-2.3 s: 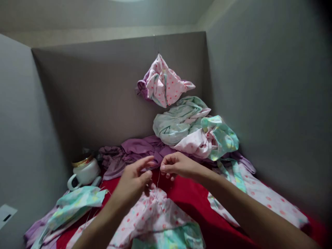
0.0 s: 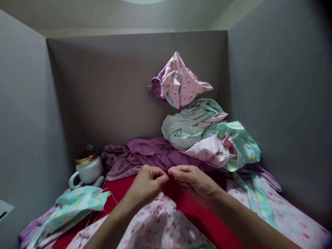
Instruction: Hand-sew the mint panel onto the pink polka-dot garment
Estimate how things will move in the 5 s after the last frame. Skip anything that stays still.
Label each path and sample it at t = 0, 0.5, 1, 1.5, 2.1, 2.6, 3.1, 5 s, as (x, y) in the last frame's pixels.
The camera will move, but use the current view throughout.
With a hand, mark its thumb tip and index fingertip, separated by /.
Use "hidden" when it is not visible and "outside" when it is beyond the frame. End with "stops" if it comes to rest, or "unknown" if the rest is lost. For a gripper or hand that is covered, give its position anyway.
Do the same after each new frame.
sewing needle: hidden hidden hidden (168, 180) (167, 180) (151, 168) (159, 175) (143, 166)
white thread: hidden hidden hidden hidden hidden (138, 189) (159, 181) (195, 148)
left hand: (167, 178)/(164, 186) (169, 179)/(166, 188) (167, 180)/(166, 186) (165, 180)/(164, 185) (163, 179)/(163, 185) (150, 166)/(148, 172) (160, 176)/(158, 182) (139, 167)/(138, 172)
right hand: (171, 172)/(170, 177) (169, 177)/(166, 182) (170, 185)/(175, 188) (170, 182)/(180, 187) (173, 185)/(183, 189) (174, 176)/(177, 176) (167, 185)/(160, 194) (209, 137)/(207, 141)

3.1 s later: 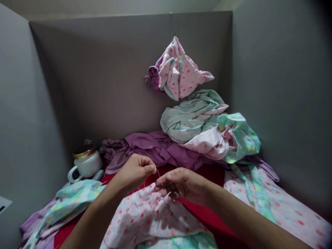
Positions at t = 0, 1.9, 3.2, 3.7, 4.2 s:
sewing needle: (157, 168) (141, 160) (139, 158) (120, 151) (148, 164)
white thread: (157, 174) (194, 140) (194, 141) (201, 136) (158, 173)
left hand: (157, 169)/(156, 175) (137, 161)/(136, 166) (134, 158)/(133, 164) (118, 153)/(114, 158) (147, 164)/(144, 170)
right hand: (165, 178)/(158, 186) (208, 129)/(206, 133) unknown

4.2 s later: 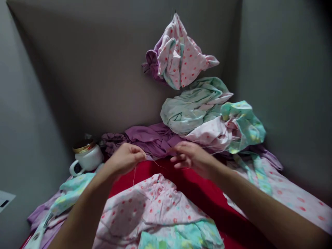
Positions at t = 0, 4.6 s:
white thread: (159, 165) (193, 167)
left hand: (147, 157)/(145, 162) (129, 244)/(132, 246)
right hand: (174, 149)/(177, 148) (210, 211)/(202, 213)

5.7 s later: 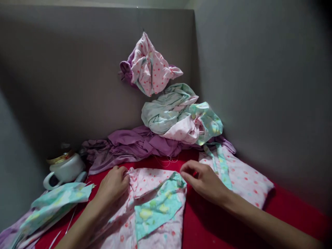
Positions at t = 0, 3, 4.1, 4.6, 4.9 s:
pink polka-dot garment with mint panel: (146, 209) (152, 213) (143, 199) (138, 198) (160, 195)
left hand: (127, 175)/(127, 176) (113, 196)/(110, 198) (169, 186)/(164, 198) (173, 188)/(171, 200) (128, 197)/(132, 201)
right hand: (183, 174)/(181, 177) (187, 172)/(188, 173) (174, 199)/(178, 205) (179, 190)/(177, 193) (184, 183)/(184, 186)

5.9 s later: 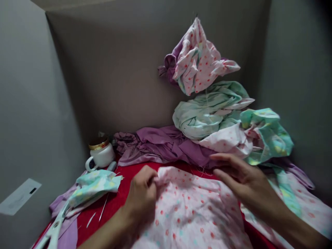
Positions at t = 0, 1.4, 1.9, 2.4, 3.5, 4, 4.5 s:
pink polka-dot garment with mint panel: (195, 211) (182, 229) (170, 227) (173, 238) (183, 233) (189, 187) (188, 188)
left hand: (155, 181)/(158, 183) (147, 178)/(144, 181) unknown
right hand: (214, 174)/(208, 161) outside (217, 236)/outside (186, 215)/(179, 212) (214, 208)/(214, 200) (318, 211)/outside (299, 190)/(303, 200)

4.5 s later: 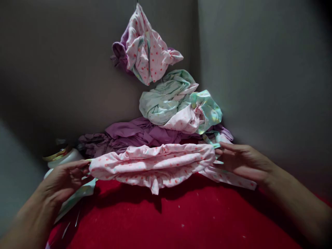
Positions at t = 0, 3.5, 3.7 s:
pink polka-dot garment with mint panel: (153, 166) (178, 176) (183, 145)
left hand: (89, 167)/(90, 161) (155, 102)/(156, 102) (121, 75)/(120, 75)

